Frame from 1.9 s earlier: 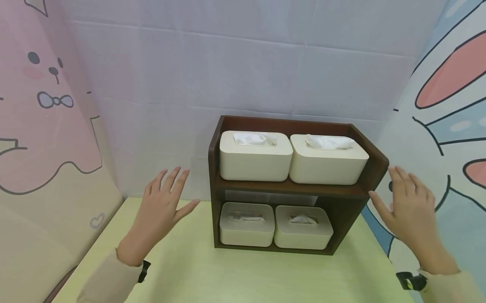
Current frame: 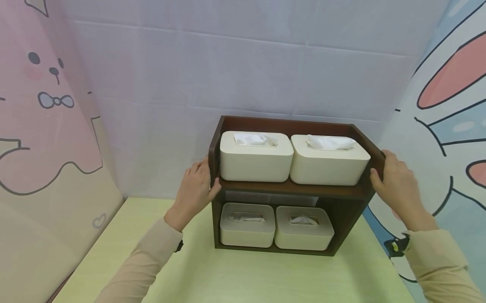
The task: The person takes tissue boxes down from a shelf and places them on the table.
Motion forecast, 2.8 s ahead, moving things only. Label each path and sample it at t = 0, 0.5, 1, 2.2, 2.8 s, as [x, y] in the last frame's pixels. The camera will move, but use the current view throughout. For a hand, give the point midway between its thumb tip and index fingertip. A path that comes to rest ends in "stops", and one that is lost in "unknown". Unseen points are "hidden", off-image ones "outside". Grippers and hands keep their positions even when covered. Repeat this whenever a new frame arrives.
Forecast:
dark brown wooden shelf: [289, 188] [289, 188] [288, 188] [284, 188] [273, 188]
left hand: [212, 167] [211, 168] [211, 169] [206, 169] [194, 168]
right hand: [379, 161] [378, 160] [377, 160] [372, 161] [359, 161]

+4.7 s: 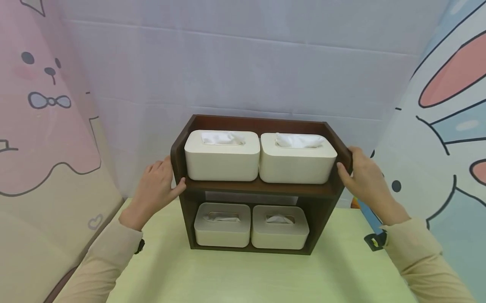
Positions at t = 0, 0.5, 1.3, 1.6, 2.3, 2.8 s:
left hand: [176, 169] [174, 159] [204, 139] [216, 140] [221, 146] [224, 148]
right hand: [342, 157] [340, 150] [337, 139] stops

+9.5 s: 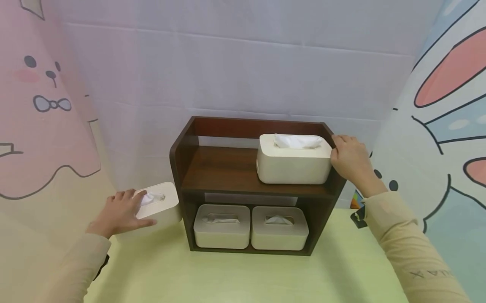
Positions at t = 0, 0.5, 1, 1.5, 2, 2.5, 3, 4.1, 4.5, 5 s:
cream tissue box: [146, 208] [149, 224] [155, 231] [156, 232] [155, 233] [153, 231] [152, 228] stops
left hand: [148, 207] [153, 223] [157, 229] [158, 232] [157, 233] [143, 232] [138, 231] [144, 206] [149, 189] [153, 165]

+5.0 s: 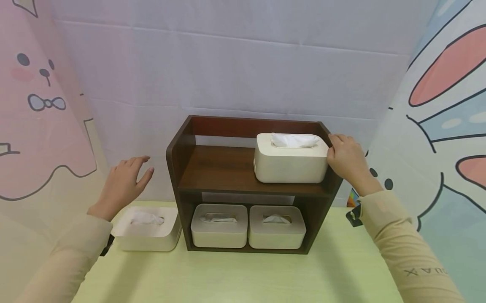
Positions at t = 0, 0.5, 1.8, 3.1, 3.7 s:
left hand: [150, 165] [155, 134] [232, 138] [279, 148] [279, 150]

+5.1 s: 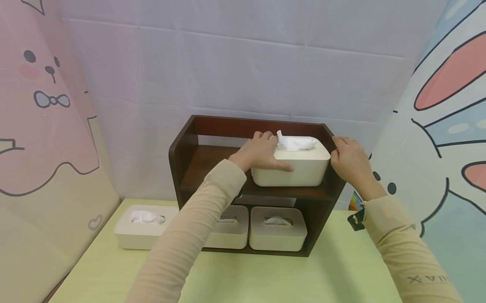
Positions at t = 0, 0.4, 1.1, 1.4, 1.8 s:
cream tissue box: [290, 161] [290, 161] [288, 162] [284, 162] [278, 162]
left hand: [284, 154] [284, 155] [282, 156] [278, 157] [272, 157]

